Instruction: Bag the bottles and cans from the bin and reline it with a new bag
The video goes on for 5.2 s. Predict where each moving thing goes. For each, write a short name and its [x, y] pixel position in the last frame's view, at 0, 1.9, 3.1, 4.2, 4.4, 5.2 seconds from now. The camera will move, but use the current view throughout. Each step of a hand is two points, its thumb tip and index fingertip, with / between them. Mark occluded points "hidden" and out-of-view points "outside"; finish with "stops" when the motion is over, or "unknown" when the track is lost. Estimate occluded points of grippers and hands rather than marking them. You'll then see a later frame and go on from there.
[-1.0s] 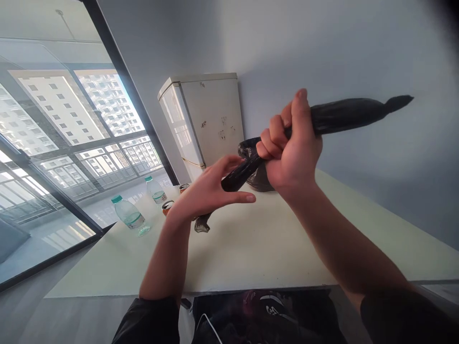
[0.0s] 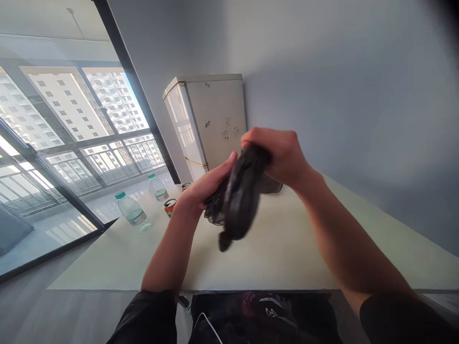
spare black plastic bag: [240, 186] [253, 147] [253, 165] [250, 178] [261, 169] [251, 126]
right hand: [246, 151]/[249, 155] [231, 171]/[206, 173] [282, 87]/[268, 111] [268, 95]/[282, 141] [284, 87]/[297, 134] [262, 103]/[243, 125]

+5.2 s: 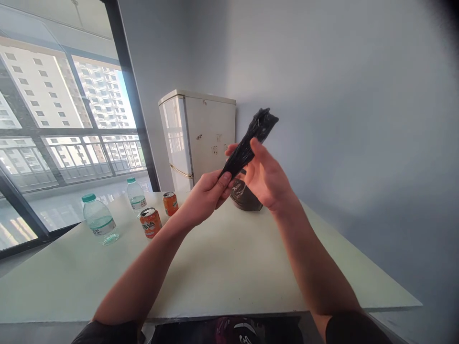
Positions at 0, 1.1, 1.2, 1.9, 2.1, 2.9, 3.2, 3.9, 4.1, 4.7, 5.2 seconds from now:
spare black plastic bag: [245, 150] [234, 173] [230, 179] [228, 180] [227, 180] [231, 177] [233, 175] [232, 168] [232, 168] [268, 153] [261, 179]
left hand: [235, 171]/[229, 189] [230, 170]/[236, 195] [217, 159]/[238, 196] [237, 186]/[228, 201] [233, 182]/[225, 197] [239, 184]/[228, 202] [238, 185]/[229, 200] [234, 178]/[231, 188] [234, 178]/[234, 186] [223, 171]/[215, 170] [175, 155]/[179, 169]
right hand: [257, 134]/[238, 148] [248, 153]/[236, 150] [246, 156]/[231, 154] [233, 168]/[224, 162] [235, 169]/[225, 158] [236, 153]/[241, 171] [236, 154]/[239, 169] [247, 145]/[244, 159] [245, 150]/[250, 164] [273, 143]/[282, 154] [267, 173]/[272, 179]

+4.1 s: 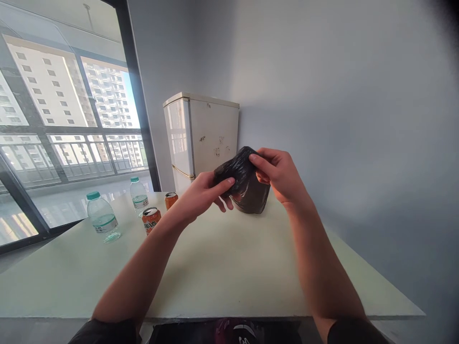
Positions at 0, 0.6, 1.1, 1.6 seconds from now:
spare black plastic bag: [237, 170] [272, 157] [264, 182] [304, 240]
left hand: [238, 179]/[238, 188] [227, 172]/[219, 171] [182, 156]/[185, 169] [172, 147]/[183, 159]
right hand: [250, 153]/[254, 167] [277, 147]/[285, 158] [270, 176]/[275, 182] [302, 248]/[303, 245]

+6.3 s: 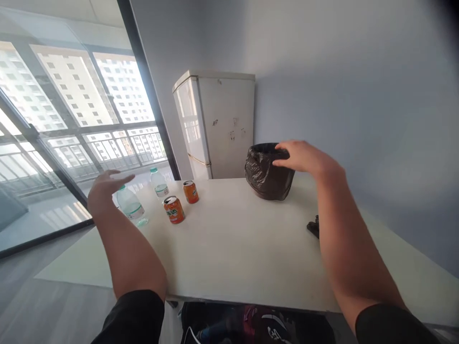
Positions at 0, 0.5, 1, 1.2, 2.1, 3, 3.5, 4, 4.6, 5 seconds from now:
small purple waste bin: [270, 175] [272, 174] [271, 184] [261, 195] [242, 203] [239, 204] stops
black bin liner: [270, 170] [271, 169] [270, 179] [260, 190] [240, 197] [237, 197] stops
clear plastic bottle with teal cap: [131, 205] [120, 180] [102, 135] [143, 131] [224, 181] stops
clear plastic bottle with teal cap: [160, 184] [160, 184] [160, 184] [160, 184] [160, 184] [160, 184] [156, 183] [174, 176] [227, 155] [229, 179]
right hand: [274, 163]/[274, 151] [281, 160]/[273, 155] [273, 169]/[265, 168] [265, 178]/[256, 178] [253, 187]/[249, 192] [250, 191]/[245, 194] [250, 191]/[245, 194] [249, 191]/[244, 193] [264, 141]/[266, 152] [258, 152]/[260, 161]

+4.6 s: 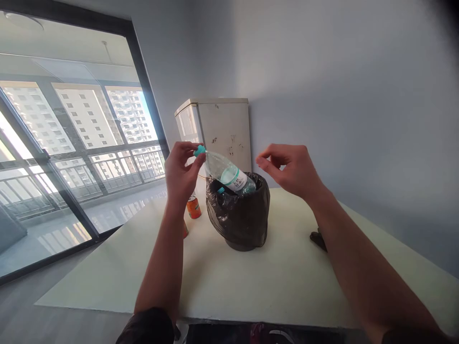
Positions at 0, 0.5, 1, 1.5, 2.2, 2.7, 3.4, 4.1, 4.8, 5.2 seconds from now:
clear plastic bottle with teal cap: [228, 173] [230, 193] hidden hidden hidden hidden hidden hidden hidden hidden
orange soda can: [194, 207] [194, 207] [189, 192] [185, 179] [227, 179] [249, 193] [249, 193] [249, 193] [249, 193] hidden
orange soda can: [185, 229] [185, 229] [185, 229] [185, 229] [185, 229] [185, 229] [185, 229] [201, 240] [237, 174] [241, 194]
left hand: [206, 155]/[198, 150] [207, 167]/[204, 174] unknown
right hand: [258, 159]/[262, 168] [254, 168]/[257, 176] [252, 172]/[254, 179] [253, 173]/[255, 180] [253, 174]/[255, 179] [255, 173]/[257, 181] [243, 184]/[246, 190] [209, 254]/[194, 240] [243, 182]/[239, 162] [246, 185]/[240, 177]

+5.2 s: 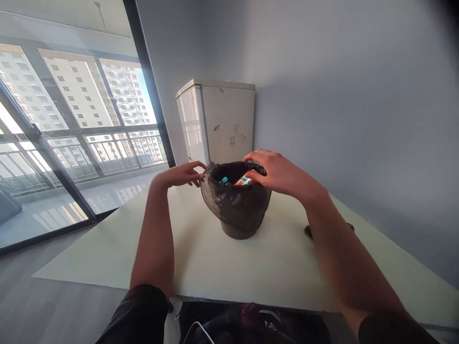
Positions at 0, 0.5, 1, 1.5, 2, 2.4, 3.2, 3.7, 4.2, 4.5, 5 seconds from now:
black bin liner: [236, 197] [237, 194] [236, 191] [235, 190] [236, 160] [238, 163] [238, 155] [234, 171] [233, 173] [237, 171] [240, 171]
left hand: [207, 178]/[207, 171] [205, 163]/[205, 163] [200, 162]/[202, 157] [200, 165]/[205, 161] [179, 152]/[182, 146] [187, 164]/[185, 152] [175, 125]/[186, 127] [178, 121]/[190, 130] [194, 128]/[191, 129] [190, 124]/[196, 136] [218, 139]/[217, 138]

